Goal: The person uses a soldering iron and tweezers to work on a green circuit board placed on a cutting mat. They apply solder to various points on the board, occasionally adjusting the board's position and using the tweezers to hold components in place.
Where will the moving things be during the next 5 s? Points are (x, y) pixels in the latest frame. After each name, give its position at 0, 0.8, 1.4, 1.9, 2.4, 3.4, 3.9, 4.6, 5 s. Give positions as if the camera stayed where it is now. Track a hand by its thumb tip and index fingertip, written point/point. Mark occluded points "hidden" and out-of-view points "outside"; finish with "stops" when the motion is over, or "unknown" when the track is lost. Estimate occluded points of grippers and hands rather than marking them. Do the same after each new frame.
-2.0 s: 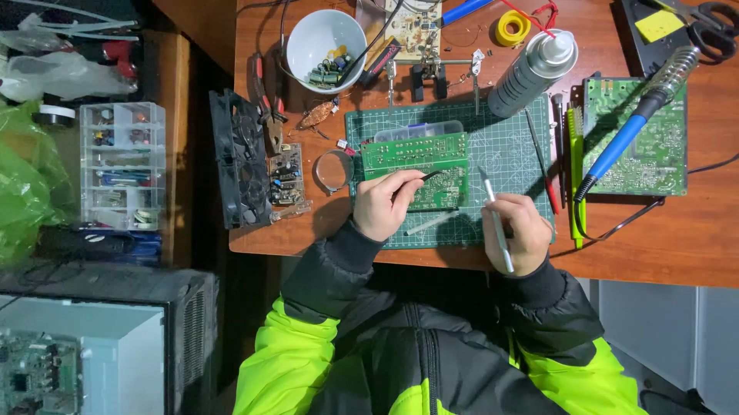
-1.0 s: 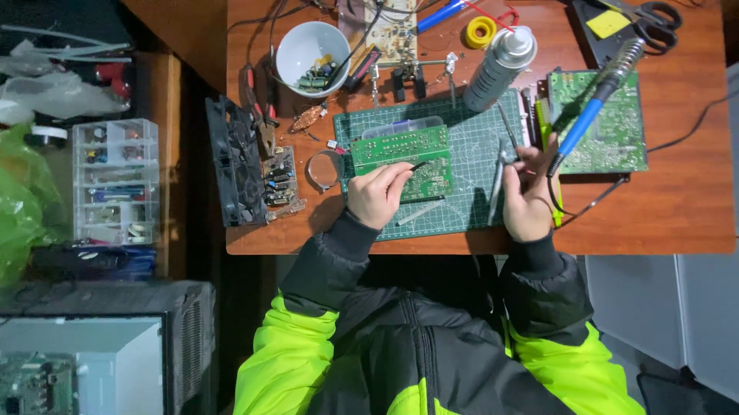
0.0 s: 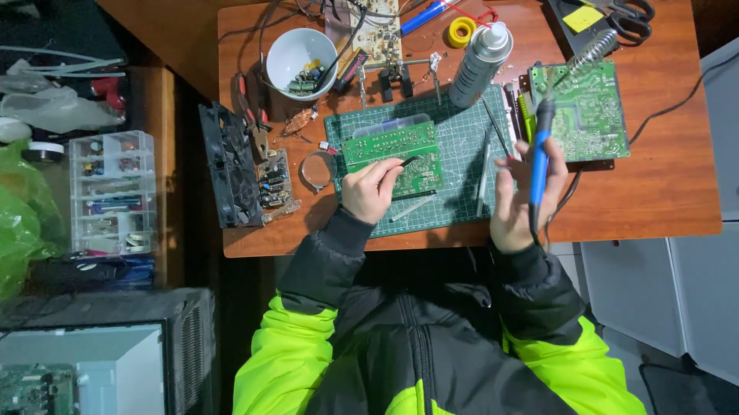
blue-handled soldering iron: (540, 156) (526, 173) (528, 176) (528, 183) (526, 186) (510, 162) (513, 165) (535, 185) (536, 183)
black tweezers: (401, 165) (400, 161) (389, 165) (388, 164) (387, 163) (387, 146) (389, 150) (392, 160) (392, 161)
left hand: (397, 165)/(401, 164) (404, 166)/(406, 161) (402, 167)/(404, 158) (390, 161)/(403, 156) (390, 161)/(403, 156) (382, 157)/(384, 145) (386, 159)/(390, 150) (390, 161)/(393, 158) (393, 165)/(395, 158)
right hand: (506, 170)/(552, 141) (512, 156)/(497, 151) (530, 162)/(511, 161) (527, 170)/(508, 169) (519, 171)/(502, 172) (531, 159)/(487, 148) (504, 150)/(473, 143) (500, 160)/(505, 174) (501, 157)/(506, 173)

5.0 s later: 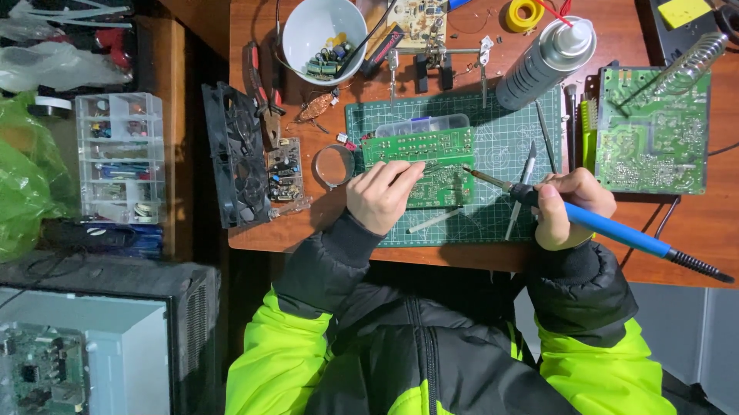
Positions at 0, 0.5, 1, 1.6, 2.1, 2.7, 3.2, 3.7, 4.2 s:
blue-handled soldering iron: (587, 219) (585, 219) (585, 218) (582, 218) (568, 217) stops
right hand: (548, 182)/(550, 198) (550, 184)/(549, 197) (550, 182)/(551, 199) (546, 184)/(549, 198) (527, 184)/(525, 193) (532, 179)/(528, 194) stops

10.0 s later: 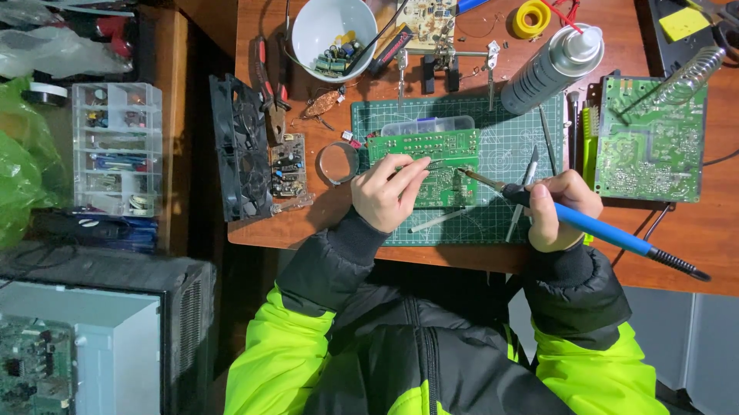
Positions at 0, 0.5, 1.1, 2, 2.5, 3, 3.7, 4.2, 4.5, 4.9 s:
left hand: (422, 168)/(429, 161) (423, 168)/(430, 161) (410, 166)/(425, 163) (444, 189)/(434, 160) stops

